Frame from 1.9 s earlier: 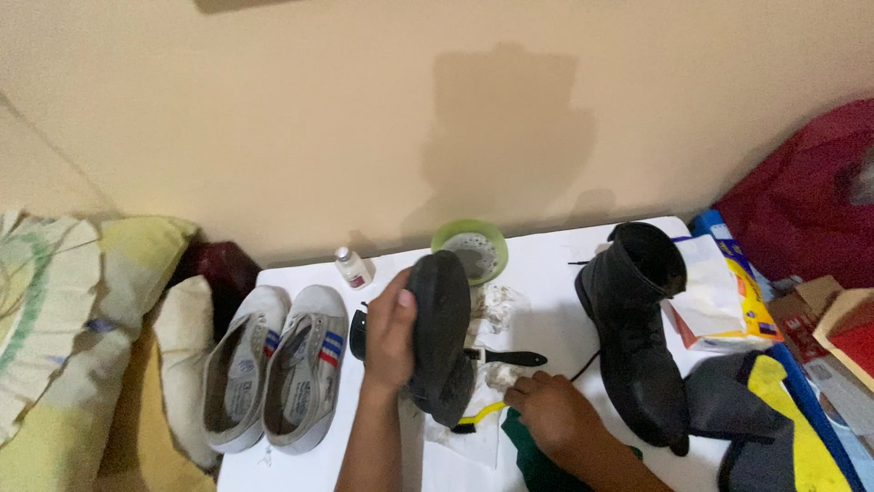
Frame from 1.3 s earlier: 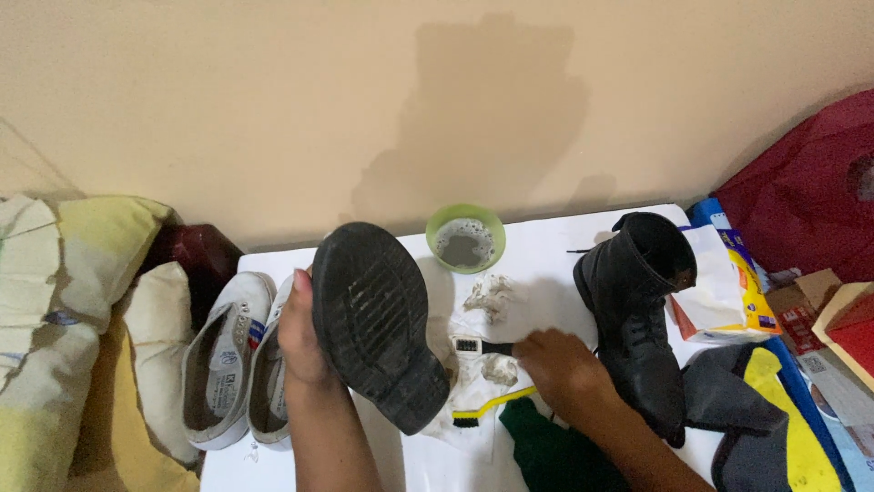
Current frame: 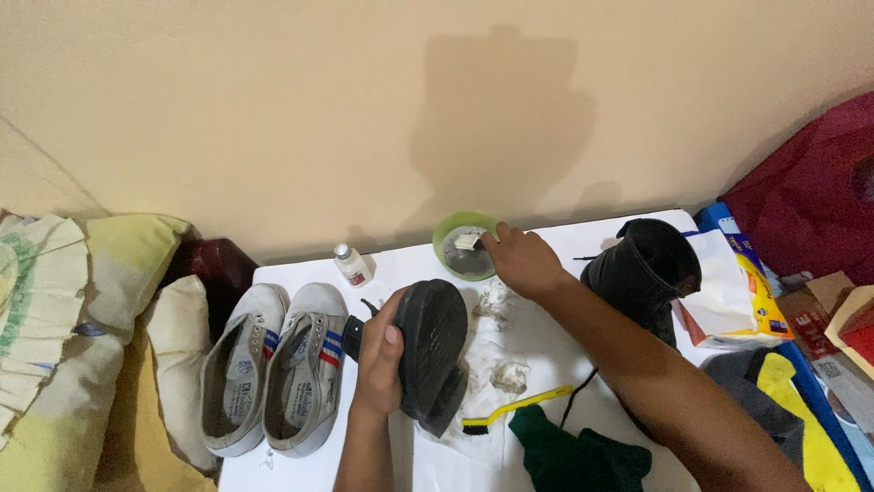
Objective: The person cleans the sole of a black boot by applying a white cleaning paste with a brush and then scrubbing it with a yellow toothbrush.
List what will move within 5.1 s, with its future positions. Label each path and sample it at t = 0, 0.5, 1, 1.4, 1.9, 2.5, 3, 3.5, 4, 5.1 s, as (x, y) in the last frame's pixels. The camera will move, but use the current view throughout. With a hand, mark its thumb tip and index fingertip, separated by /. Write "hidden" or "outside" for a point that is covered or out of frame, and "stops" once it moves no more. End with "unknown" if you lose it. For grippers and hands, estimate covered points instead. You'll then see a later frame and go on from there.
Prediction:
white brush with black handle: (479, 241) (489, 266) (488, 259) (499, 248) (499, 248) (497, 244) (496, 248) (465, 320) (455, 336) (459, 369)
right hand: (498, 253)/(490, 239) (509, 271)/(509, 259) (515, 271)/(508, 267) (524, 251)/(517, 248) (518, 268)/(511, 262) (516, 268)/(508, 254) (512, 268)/(509, 269) (480, 336)/(473, 328) (458, 350)/(455, 346) (462, 384)/(463, 395)

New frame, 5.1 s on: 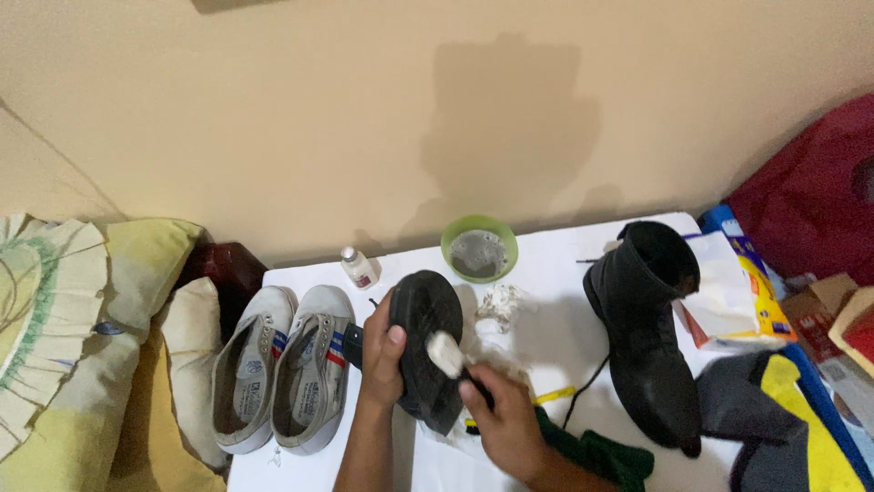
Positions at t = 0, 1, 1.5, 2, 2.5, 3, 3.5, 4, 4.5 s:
black boot: (425, 347) (427, 352) (429, 352) (430, 352) (441, 359) (447, 351) (438, 357) (437, 350) (437, 344)
white brush with black handle: (460, 370) (457, 360) (457, 315) (472, 350) (503, 333) (508, 338) (497, 360) (461, 371) (454, 395)
left hand: (400, 328)/(422, 290) (404, 331)/(428, 293) (399, 331)/(423, 289) (408, 331)/(431, 287) (424, 340)/(452, 293) (408, 327)/(433, 269) (411, 349)/(443, 280) (419, 342)/(440, 281) (415, 334)/(432, 280)
right hand: (462, 384)/(464, 396) (460, 376)/(460, 389) (460, 329)/(455, 340) (474, 366)/(473, 382) (509, 350)/(504, 363) (432, 420)/(497, 331) (503, 382)/(489, 377) (468, 389)/(466, 403) (455, 410)/(438, 415)

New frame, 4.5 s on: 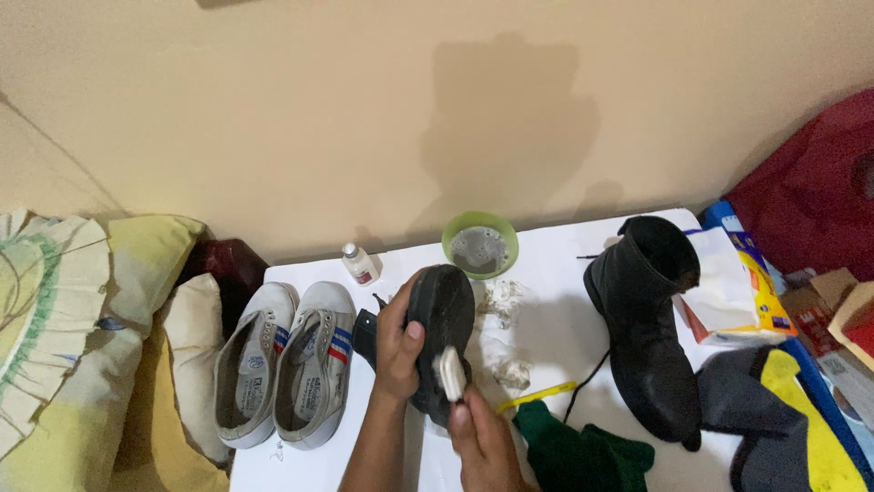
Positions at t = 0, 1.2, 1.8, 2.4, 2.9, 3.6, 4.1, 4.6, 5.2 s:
white brush with black handle: (455, 388) (483, 324) (481, 351) (466, 370) (475, 343) (474, 370) (465, 371) (493, 242) (494, 245)
left hand: (417, 326)/(434, 273) (416, 336)/(437, 280) (408, 335)/(431, 281) (410, 333)/(436, 281) (422, 333)/(439, 280) (423, 332)/(439, 279) (428, 326)/(441, 276) (431, 341)/(446, 282) (427, 337)/(443, 280)
right hand: (456, 402)/(439, 407) (488, 337)/(481, 362) (488, 359)/(483, 382) (469, 383)/(458, 391) (480, 363)/(475, 365) (478, 385)/(467, 392) (470, 392)/(460, 367) (519, 259)/(514, 238) (503, 250)/(508, 240)

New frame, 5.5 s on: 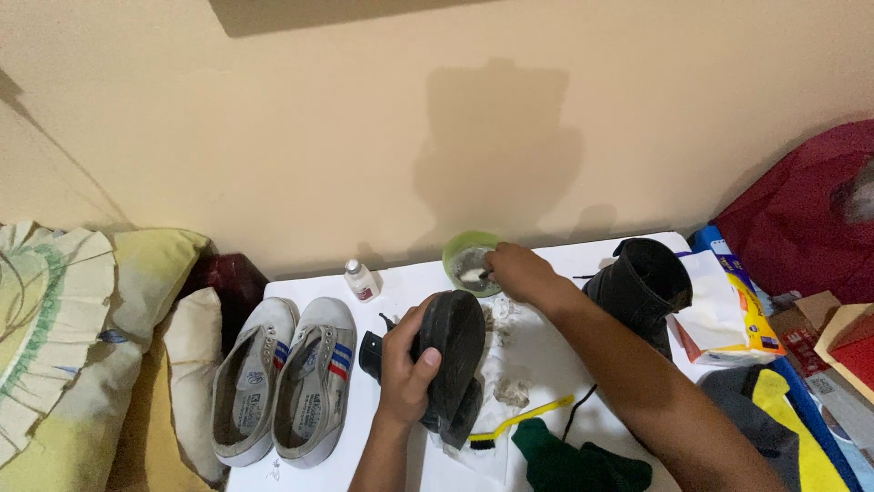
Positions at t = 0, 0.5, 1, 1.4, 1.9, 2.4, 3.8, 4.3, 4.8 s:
white brush with black handle: (482, 273) (485, 251) (485, 284) (491, 264) (490, 257) (495, 281) (466, 406) (469, 387) (467, 408)
left hand: (433, 352)/(446, 298) (435, 356)/(448, 301) (432, 358)/(444, 303) (431, 354)/(441, 302) (426, 359)/(442, 305) (428, 354)/(436, 298) (411, 351)/(428, 305) (422, 351)/(439, 304) (420, 350)/(440, 304)
right hand: (492, 283)/(494, 271) (501, 258)/(500, 251) (502, 274)/(503, 279) (515, 267)/(504, 270) (516, 289)/(497, 254) (511, 293)/(504, 278) (480, 411)/(483, 429) (484, 362)/(490, 369) (481, 387)/(486, 380)

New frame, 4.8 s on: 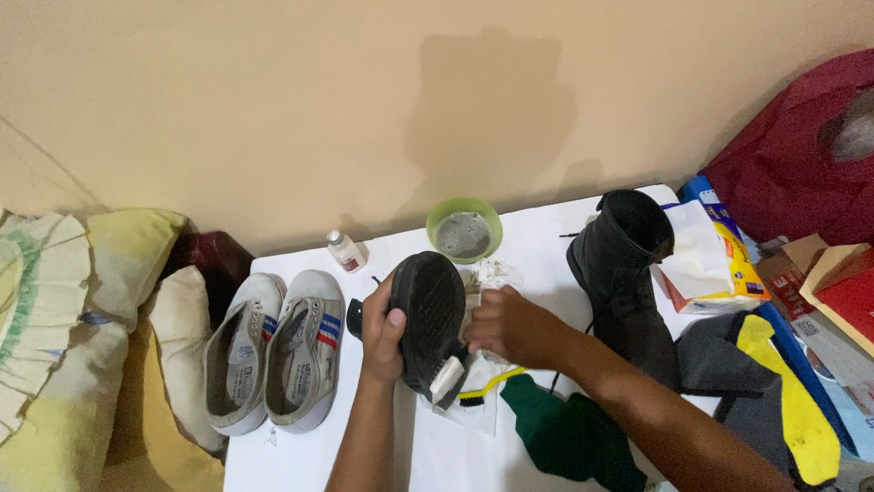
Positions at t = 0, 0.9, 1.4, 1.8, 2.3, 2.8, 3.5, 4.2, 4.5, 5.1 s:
white brush with black handle: (455, 368) (453, 375) (463, 345) (464, 346) (462, 339) (460, 350) (462, 339) (463, 326) (459, 320) (467, 332)
right hand: (467, 346)/(473, 340) (457, 360)/(468, 352) (471, 329)/(480, 327) (472, 336)/(485, 329) (474, 319)/(485, 314) (467, 339)/(479, 332) (470, 329)/(482, 326) (474, 314)/(480, 314) (470, 307)/(476, 305) (474, 325)/(482, 324)

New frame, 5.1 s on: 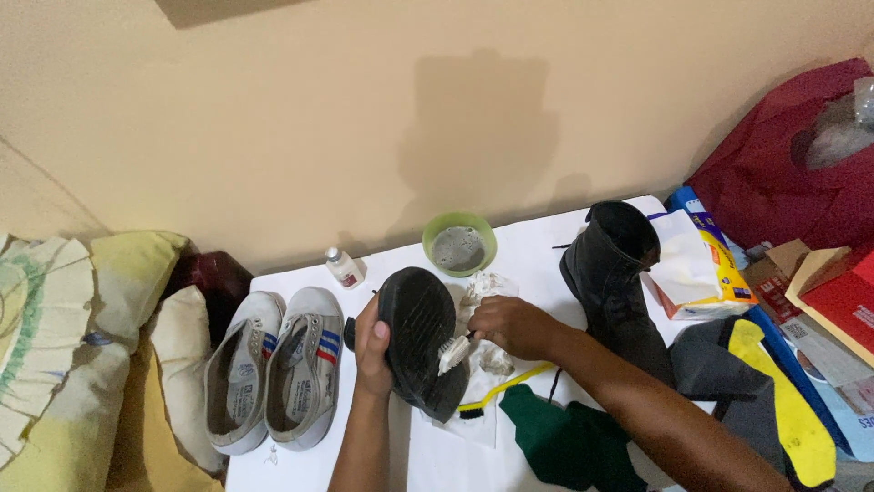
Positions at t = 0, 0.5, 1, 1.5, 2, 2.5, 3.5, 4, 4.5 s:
white brush with black handle: (463, 344) (471, 334) (469, 326) (472, 290) (469, 290) (463, 305) (432, 340) (428, 345) (431, 366)
left hand: (379, 323)/(407, 289) (384, 318)/(409, 279) (379, 314)/(408, 280) (387, 321)/(411, 281) (386, 316)/(413, 277) (382, 318)/(409, 276) (381, 317)/(402, 275) (374, 316)/(400, 275) (374, 318)/(395, 274)
right hand: (470, 337)/(479, 336) (479, 323)/(481, 327) (481, 311)/(477, 323) (491, 283)/(487, 299) (488, 278)/(487, 301) (478, 291)/(481, 309) (463, 321)/(462, 325) (451, 329)/(452, 333) (447, 348)/(462, 348)

